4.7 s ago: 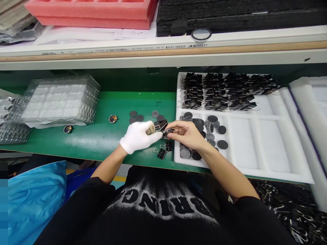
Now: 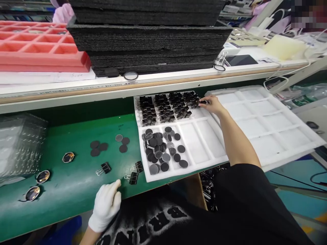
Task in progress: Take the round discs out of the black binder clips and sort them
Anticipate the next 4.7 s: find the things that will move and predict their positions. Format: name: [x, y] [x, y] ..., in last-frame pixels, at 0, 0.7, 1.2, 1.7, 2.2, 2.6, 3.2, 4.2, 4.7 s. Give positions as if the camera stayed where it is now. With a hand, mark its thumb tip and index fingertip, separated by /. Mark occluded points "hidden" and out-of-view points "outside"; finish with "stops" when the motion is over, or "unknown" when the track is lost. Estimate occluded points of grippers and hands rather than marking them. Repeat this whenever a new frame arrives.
black binder clip: [106, 167] [106, 167] [106, 167] [106, 167] [109, 165] [111, 163] [115, 160] [125, 154] [127, 150]
round watch case with orange interior: [68, 157] [68, 157] [68, 157] [69, 161] [107, 158] [119, 156] [120, 166] [126, 148] [126, 148]
dark grey round disc: hidden hidden hidden hidden [112, 158] [119, 156] [121, 164] [127, 148] [127, 147]
left hand: [116, 189]/[121, 182] [86, 185]/[73, 176] [58, 181]/[33, 182] [78, 163]/[64, 158] [109, 160]/[102, 154] [123, 161]/[117, 148] [108, 163]/[101, 177] [120, 164]/[113, 173] [123, 158]/[118, 168]
right hand: [197, 104]/[198, 102] [181, 147]/[180, 141] [178, 143]/[176, 138] unknown

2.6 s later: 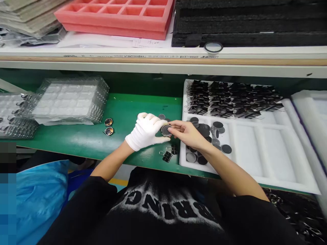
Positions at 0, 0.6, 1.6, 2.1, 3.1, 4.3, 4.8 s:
black binder clip: [152, 135] [158, 133] [168, 131] [169, 128] [177, 139] [170, 131] [178, 126]
black binder clip: [174, 150] [174, 150] [174, 150] [174, 150] [167, 124] [158, 135] [167, 127]
round watch case with orange interior: [166, 130] [168, 138] [176, 125] [175, 124] [174, 132] [161, 133] [171, 127]
dark grey round disc: [166, 129] [167, 138] [176, 125] [175, 124] [174, 132] [161, 132] [172, 126]
left hand: [167, 136]/[162, 122] [154, 132]/[146, 141] [164, 137]/[155, 142] [167, 133]/[159, 141] [161, 129]/[158, 135] [151, 141]/[147, 143] [163, 129]/[158, 137]
right hand: [167, 129]/[165, 126] [167, 139]/[164, 135] [176, 123]/[176, 122] [173, 123]/[174, 123] [174, 130]/[166, 132] [160, 142]/[157, 132] [173, 137]/[177, 110]

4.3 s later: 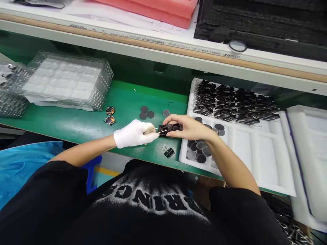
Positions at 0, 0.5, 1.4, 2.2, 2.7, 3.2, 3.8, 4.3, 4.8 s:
black binder clip: [175, 127] [187, 123] [296, 122] hidden hidden hidden hidden hidden hidden
black binder clip: [162, 130] [176, 122] [279, 120] hidden hidden hidden hidden hidden hidden
black binder clip: [169, 152] [169, 152] [169, 152] [169, 152] [169, 152] [169, 152] [170, 153] [177, 124] [173, 127]
round watch case with orange interior: [169, 128] [181, 123] [287, 120] hidden hidden hidden hidden hidden hidden
dark grey round disc: [169, 127] [181, 121] [288, 120] hidden hidden hidden hidden hidden hidden
round watch case with orange interior: [110, 120] [110, 120] [110, 120] [109, 121] [108, 121] [155, 133] [190, 124] [184, 131] [187, 129]
dark grey round disc: hidden hidden hidden hidden [214, 141] [172, 137] [191, 124] [185, 130] [189, 128]
left hand: [156, 135]/[151, 137] [172, 123]/[165, 131] [147, 143]/[155, 136] [124, 126]/[116, 113] [114, 124]/[103, 117] [159, 139]/[152, 129] [172, 146]/[162, 148] [173, 129]/[168, 131] [171, 133]/[162, 136]
right hand: [167, 136]/[163, 126] [180, 133]/[190, 106] [288, 123]/[288, 117] [227, 151]/[223, 145] [215, 146]/[211, 137] [174, 138]/[172, 134] [191, 123]/[189, 120] [184, 133]/[180, 129] [189, 128]/[186, 126]

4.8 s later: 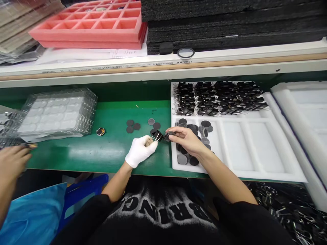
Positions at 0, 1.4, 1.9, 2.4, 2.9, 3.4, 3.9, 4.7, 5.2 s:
black binder clip: [158, 136] [138, 138] [132, 138] hidden hidden hidden hidden hidden hidden
round watch case with orange interior: [168, 136] [140, 141] [140, 143] hidden hidden hidden hidden hidden [164, 152]
dark grey round disc: [169, 135] [139, 143] [143, 146] hidden hidden hidden hidden hidden [164, 152]
handful of black binder clips: hidden hidden hidden hidden hidden hidden [319, 216] [317, 218] outside
left hand: [156, 142]/[148, 147] [132, 137]/[134, 134] [134, 138]/[132, 132] unknown
right hand: [167, 136]/[166, 134] [179, 138]/[174, 133] [232, 187]/[240, 187] [283, 212]/[296, 214] outside outside outside [324, 220]/[326, 211] outside

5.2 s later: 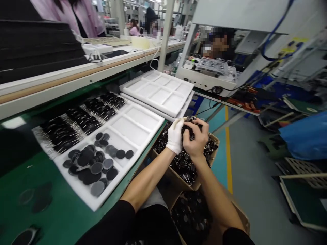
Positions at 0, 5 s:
handful of black binder clips: [189, 128] [89, 178]
left hand: [182, 119]/[185, 118] [183, 113]/[192, 108]
right hand: [186, 129]/[183, 123] [185, 116]/[182, 112]

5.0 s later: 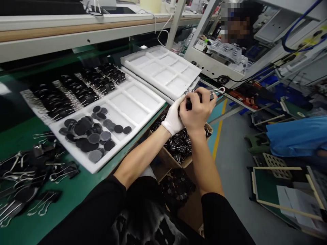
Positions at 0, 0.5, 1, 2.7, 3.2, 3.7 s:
handful of black binder clips: [193, 101] [36, 91] outside hidden hidden hidden
left hand: [185, 96]/[195, 92] outside/[2, 76] outside [167, 130]/[168, 130] unknown
right hand: [187, 99]/[184, 95] outside/[9, 79] outside [184, 121]/[188, 123] [186, 125]/[186, 125] [184, 127]/[186, 126]

